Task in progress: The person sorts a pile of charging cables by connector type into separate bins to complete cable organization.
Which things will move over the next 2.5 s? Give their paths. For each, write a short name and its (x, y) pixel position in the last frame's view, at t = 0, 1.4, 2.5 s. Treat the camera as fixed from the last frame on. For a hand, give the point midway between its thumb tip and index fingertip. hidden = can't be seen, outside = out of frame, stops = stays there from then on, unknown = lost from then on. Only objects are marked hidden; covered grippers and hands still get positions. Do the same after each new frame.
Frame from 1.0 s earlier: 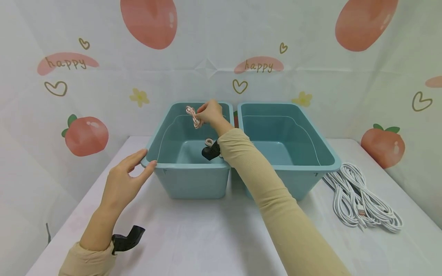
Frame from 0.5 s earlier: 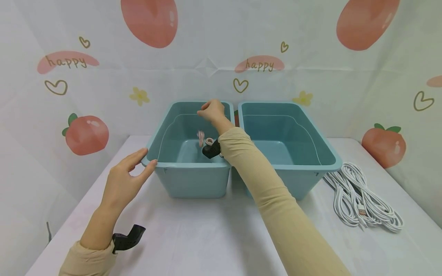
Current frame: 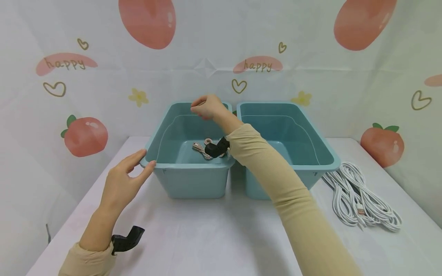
left hand: (146, 157) (146, 156) (245, 159)
right hand: (188, 108) (279, 127) (354, 154)

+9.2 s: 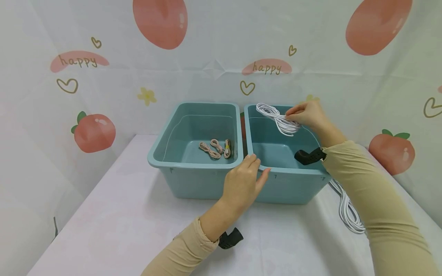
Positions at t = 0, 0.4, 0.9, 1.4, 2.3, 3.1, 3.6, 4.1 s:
white coiled cable: (278, 119) (272, 122) (269, 126) (266, 154) stops
right hand: (285, 116) (279, 120) (275, 123) (268, 124) (298, 120) (353, 141) (364, 169) (368, 190)

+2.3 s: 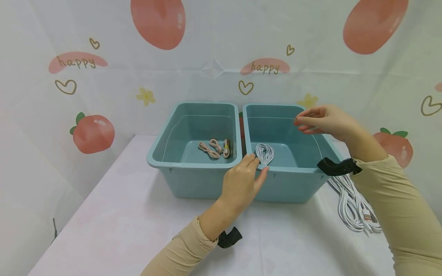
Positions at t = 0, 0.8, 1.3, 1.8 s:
right hand: (296, 120) (351, 140) (362, 168) (366, 188)

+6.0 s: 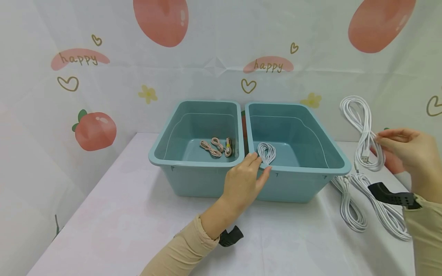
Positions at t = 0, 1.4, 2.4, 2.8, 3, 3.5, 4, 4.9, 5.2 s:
white coiled cable with loose plug: (365, 133) (326, 103) (298, 112) (297, 116) (297, 118) (299, 126) (289, 154) stops
right hand: (375, 136) (337, 105) (304, 109) (300, 113) (300, 114) (301, 121) (307, 122) (316, 117) (329, 120)

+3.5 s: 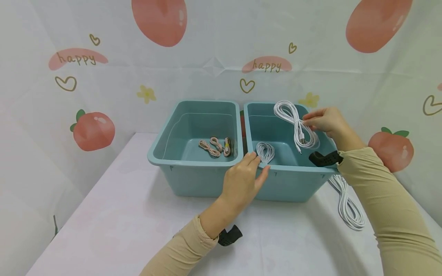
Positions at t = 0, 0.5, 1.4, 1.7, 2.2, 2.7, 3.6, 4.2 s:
white coiled cable with loose plug: (298, 126) (288, 154) stops
right hand: (299, 121) (305, 122) (315, 116) (327, 120) (343, 139) (343, 167) (344, 186) (350, 191)

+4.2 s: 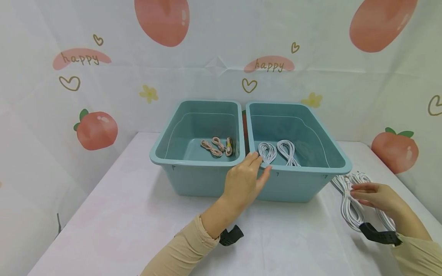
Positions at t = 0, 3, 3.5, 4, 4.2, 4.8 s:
thick white coiled cable: (348, 199) hidden (362, 149) (360, 135) (360, 131) (347, 120)

